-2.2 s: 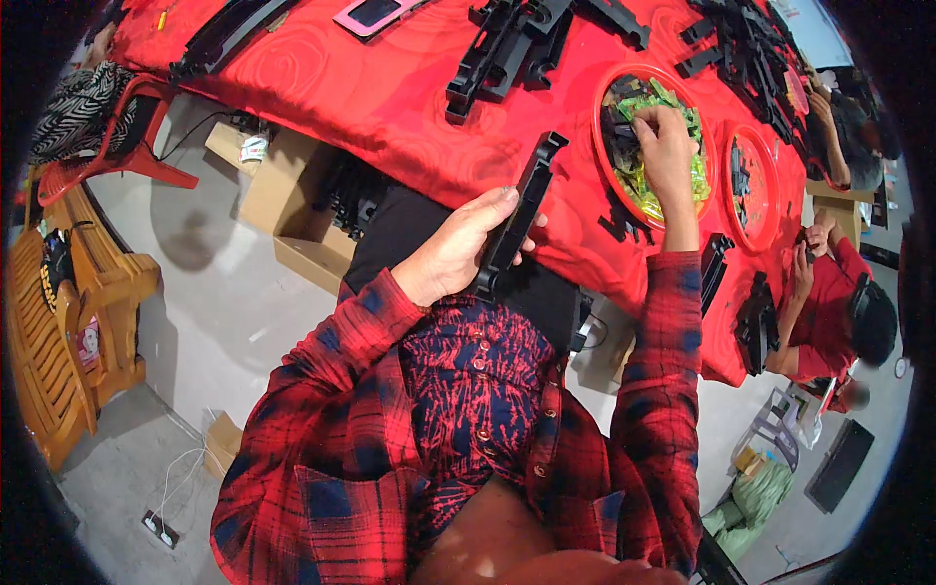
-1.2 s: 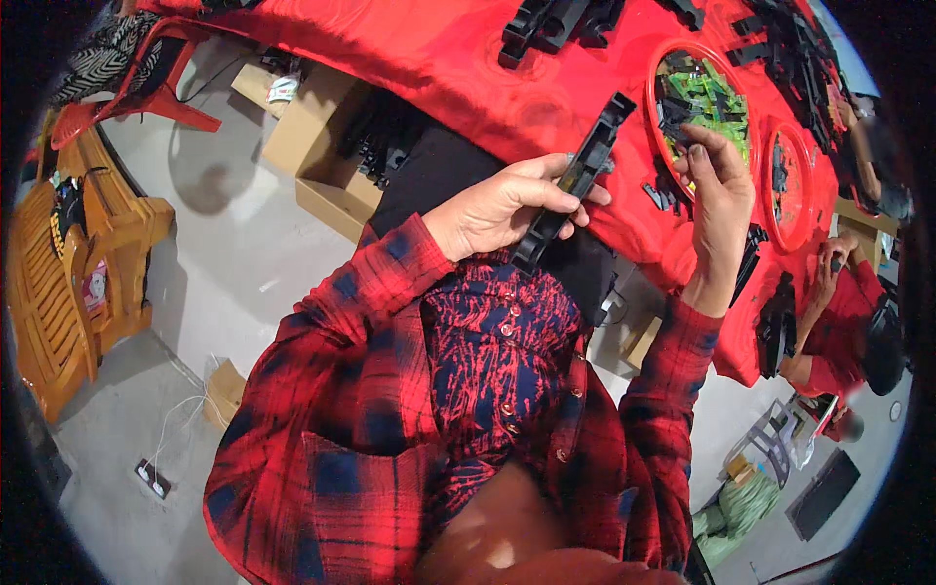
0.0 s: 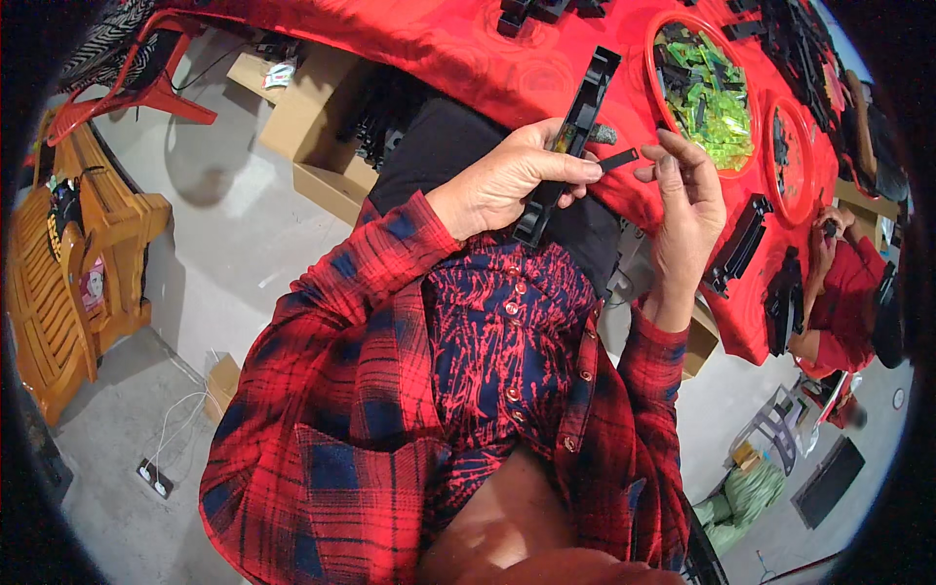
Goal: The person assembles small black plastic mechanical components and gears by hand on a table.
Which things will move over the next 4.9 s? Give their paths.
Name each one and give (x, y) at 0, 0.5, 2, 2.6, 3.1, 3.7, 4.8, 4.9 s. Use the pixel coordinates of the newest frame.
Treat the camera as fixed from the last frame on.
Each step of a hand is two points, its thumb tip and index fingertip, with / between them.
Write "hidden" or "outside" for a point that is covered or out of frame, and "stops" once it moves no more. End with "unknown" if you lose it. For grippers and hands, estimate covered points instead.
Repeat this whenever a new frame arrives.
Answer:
long black plastic housing: (569, 145) (573, 147) (588, 171) (590, 180) (594, 183) (594, 184) (604, 182) (604, 183)
small black plastic strip: (619, 159) (621, 170) (590, 163) (586, 179) (590, 183) hidden hidden hidden
left hand: (598, 170)/(607, 144) (597, 152)/(607, 146) (576, 139)/(608, 158) (583, 149)/(606, 164) (586, 154)/(605, 171) (606, 177)/(610, 186) (605, 184)/(610, 192) (606, 185)/(610, 194)
right hand: (667, 156)/(663, 136) (647, 158)/(642, 159) (615, 146)/(621, 150) (609, 151)/(617, 156) (617, 155)/(623, 160) (615, 159)/(621, 161) (647, 153)/(676, 133) (646, 153)/(675, 133)

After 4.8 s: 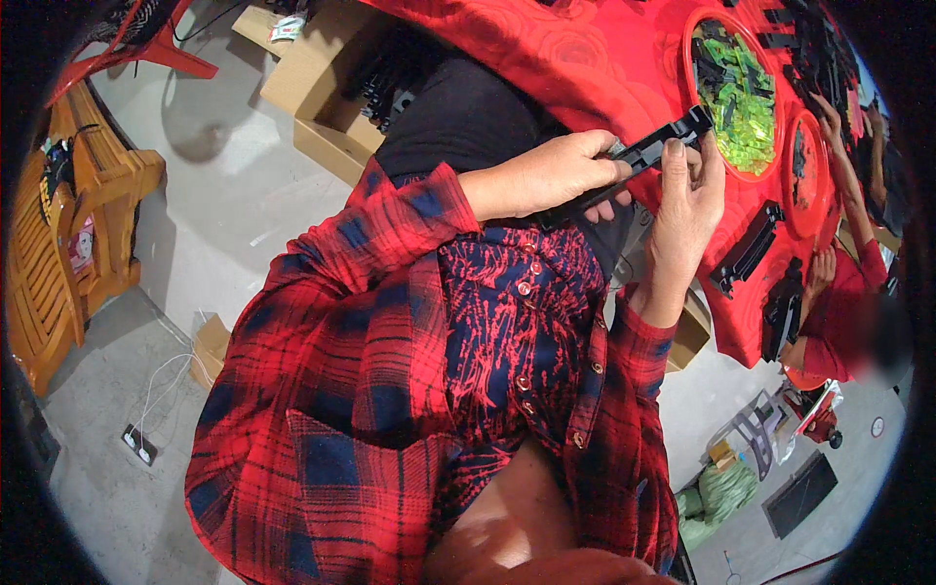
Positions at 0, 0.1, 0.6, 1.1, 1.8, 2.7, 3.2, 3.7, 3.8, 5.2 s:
long black plastic housing: (626, 165) (627, 166) (624, 167) (619, 163) (638, 163) (631, 162) (617, 175) (629, 177) (628, 177) (597, 201)
left hand: (628, 167)/(630, 176) (629, 169)/(630, 178) (631, 163)/(627, 185) (626, 169)/(621, 183) (631, 170)/(627, 175) (629, 168)/(624, 182) (613, 179)/(629, 185) (587, 193)/(632, 183) (593, 192)/(629, 184) (579, 183)/(584, 149)
right hand: (674, 142)/(703, 127) (674, 142)/(702, 127) (666, 148)/(705, 126) (663, 156)/(704, 133) (683, 156)/(719, 135) (657, 167)/(709, 146) (667, 149)/(697, 129) (681, 146)/(701, 129) (680, 144)/(701, 127) (611, 210)/(607, 178)

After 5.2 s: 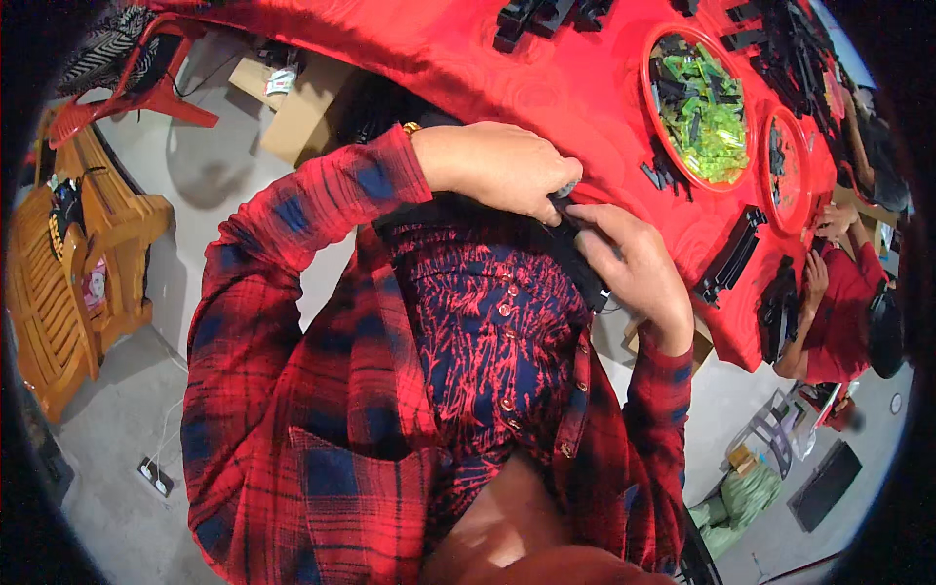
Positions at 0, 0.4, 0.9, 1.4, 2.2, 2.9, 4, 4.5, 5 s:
long black plastic housing: (570, 234) (576, 215) (578, 187) (592, 162) (566, 106) (563, 118) (559, 118) (546, 121) (559, 136)
left hand: (551, 220)/(555, 186) (553, 204)/(566, 162) (550, 175)/(565, 132) (591, 103)/(639, 64) (566, 112)/(553, 114) (566, 119)/(548, 122) (562, 119)/(542, 127) (552, 113)/(548, 128) (564, 145)/(551, 138)
right hand: (583, 241)/(579, 211) (571, 233)/(578, 216) (568, 203)/(567, 180) (575, 147)/(575, 127) (549, 141)/(557, 141) (548, 157)/(570, 167) (542, 166)/(561, 168) (527, 179)/(546, 154) (650, 102)/(639, 78)

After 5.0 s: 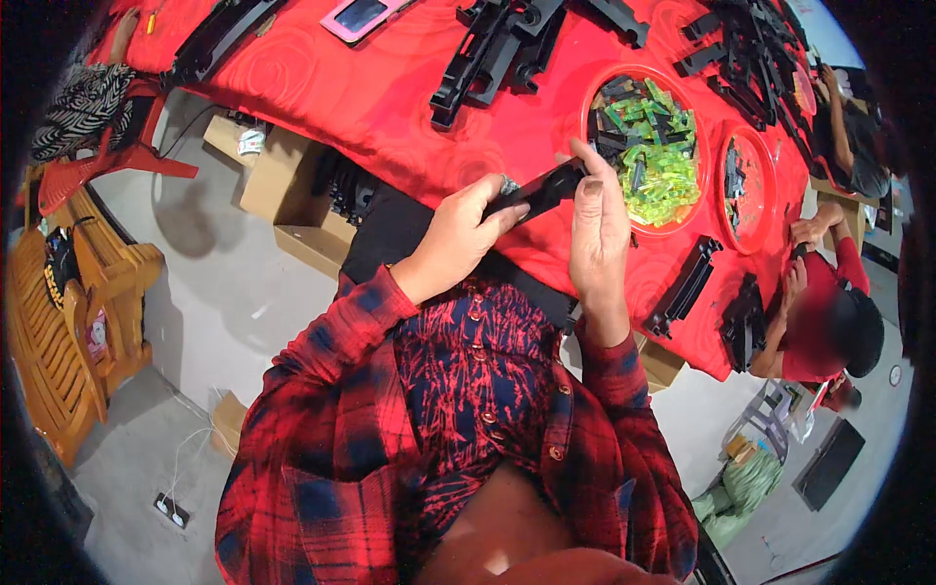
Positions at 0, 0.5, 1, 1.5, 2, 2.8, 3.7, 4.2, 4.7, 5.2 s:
long black plastic housing: (515, 206) (521, 216) (538, 218) (553, 188) (516, 148) (545, 190) (530, 238) (550, 233) (546, 232) (528, 221)
left hand: (520, 210)/(510, 203) (527, 220)/(521, 216) (521, 181)/(548, 210) (451, 133)/(528, 160) (522, 169)/(536, 138) (542, 197)/(552, 202) (537, 237)/(533, 225) (545, 239)/(554, 231) (514, 261)/(554, 219) (529, 227)/(534, 240)
right hand: (591, 176)/(585, 147) (586, 183)/(581, 166) (642, 161)/(611, 153) (661, 173)/(634, 155) (551, 239)/(565, 214) (607, 199)/(624, 169) (552, 231)/(591, 196) (598, 201)/(616, 174) (599, 176)/(601, 153) (574, 179)/(587, 153)

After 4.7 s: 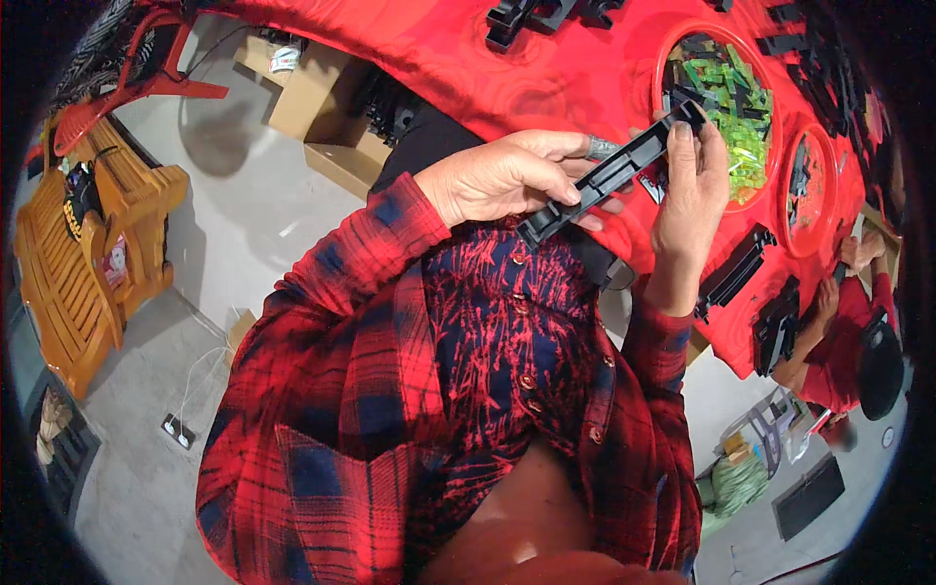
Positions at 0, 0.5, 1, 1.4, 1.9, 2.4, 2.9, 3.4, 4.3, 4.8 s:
long black plastic housing: (614, 173) (595, 157) (573, 164) (568, 116) (558, 120) (565, 122) (563, 126) (563, 127) (559, 116) (561, 119)
small translucent green strip: hidden hidden hidden hidden (703, 72) (598, 126) (592, 126) (589, 128) (598, 119) (593, 115)
left hand: (576, 197)/(624, 160) (597, 163)/(598, 179) (572, 172)/(573, 182) (559, 121)/(551, 100) (550, 118)/(539, 101) (547, 117)/(533, 97) stops
right hand: (680, 126)/(683, 103) (653, 122)/(669, 98) (622, 144)/(647, 121) (709, 75)/(714, 76) (702, 83)/(703, 77) (601, 135)/(606, 120) (595, 136)/(603, 123) (587, 134)/(597, 122) (600, 124)/(609, 115) (595, 114)/(607, 107)

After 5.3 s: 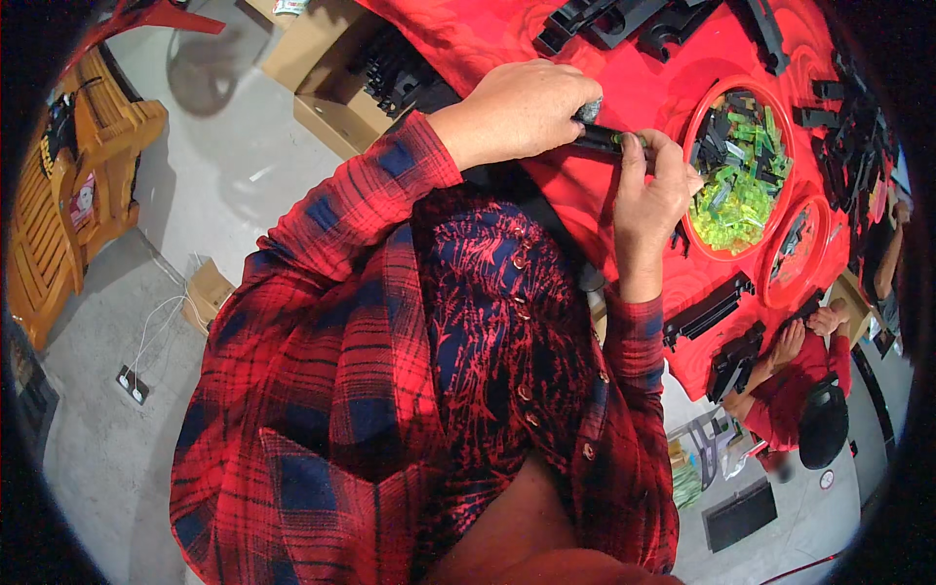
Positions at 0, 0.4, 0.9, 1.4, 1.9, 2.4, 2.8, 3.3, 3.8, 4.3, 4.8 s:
long black plastic housing: (591, 136) (591, 135) (593, 138) (597, 163) (584, 179) (580, 140) (579, 140) (576, 140) (577, 142) (601, 183) (584, 231)
small translucent green strip: (620, 140) (619, 137) (675, 187) (621, 175) (725, 238) (625, 151) (614, 147) (609, 148) (653, 159) (702, 194) hidden
left hand: (576, 126)/(572, 108) (578, 125)/(574, 106) (551, 153)/(592, 107) (575, 170)/(623, 149) (571, 181)/(603, 175) (558, 153)/(566, 123) (561, 153)/(566, 123) (559, 154)/(562, 127) (557, 155)/(559, 125) (582, 217)/(596, 169) (569, 243)/(559, 232)
right hand: (627, 138)/(639, 135) (630, 140)/(640, 136) (687, 198)/(687, 191) (633, 178)/(632, 171) (734, 252)/(733, 242) (631, 158)/(639, 153) (613, 150)/(623, 147) (609, 151)/(615, 147) (659, 167)/(668, 162) (709, 198)/(717, 178) (658, 214)/(670, 182)

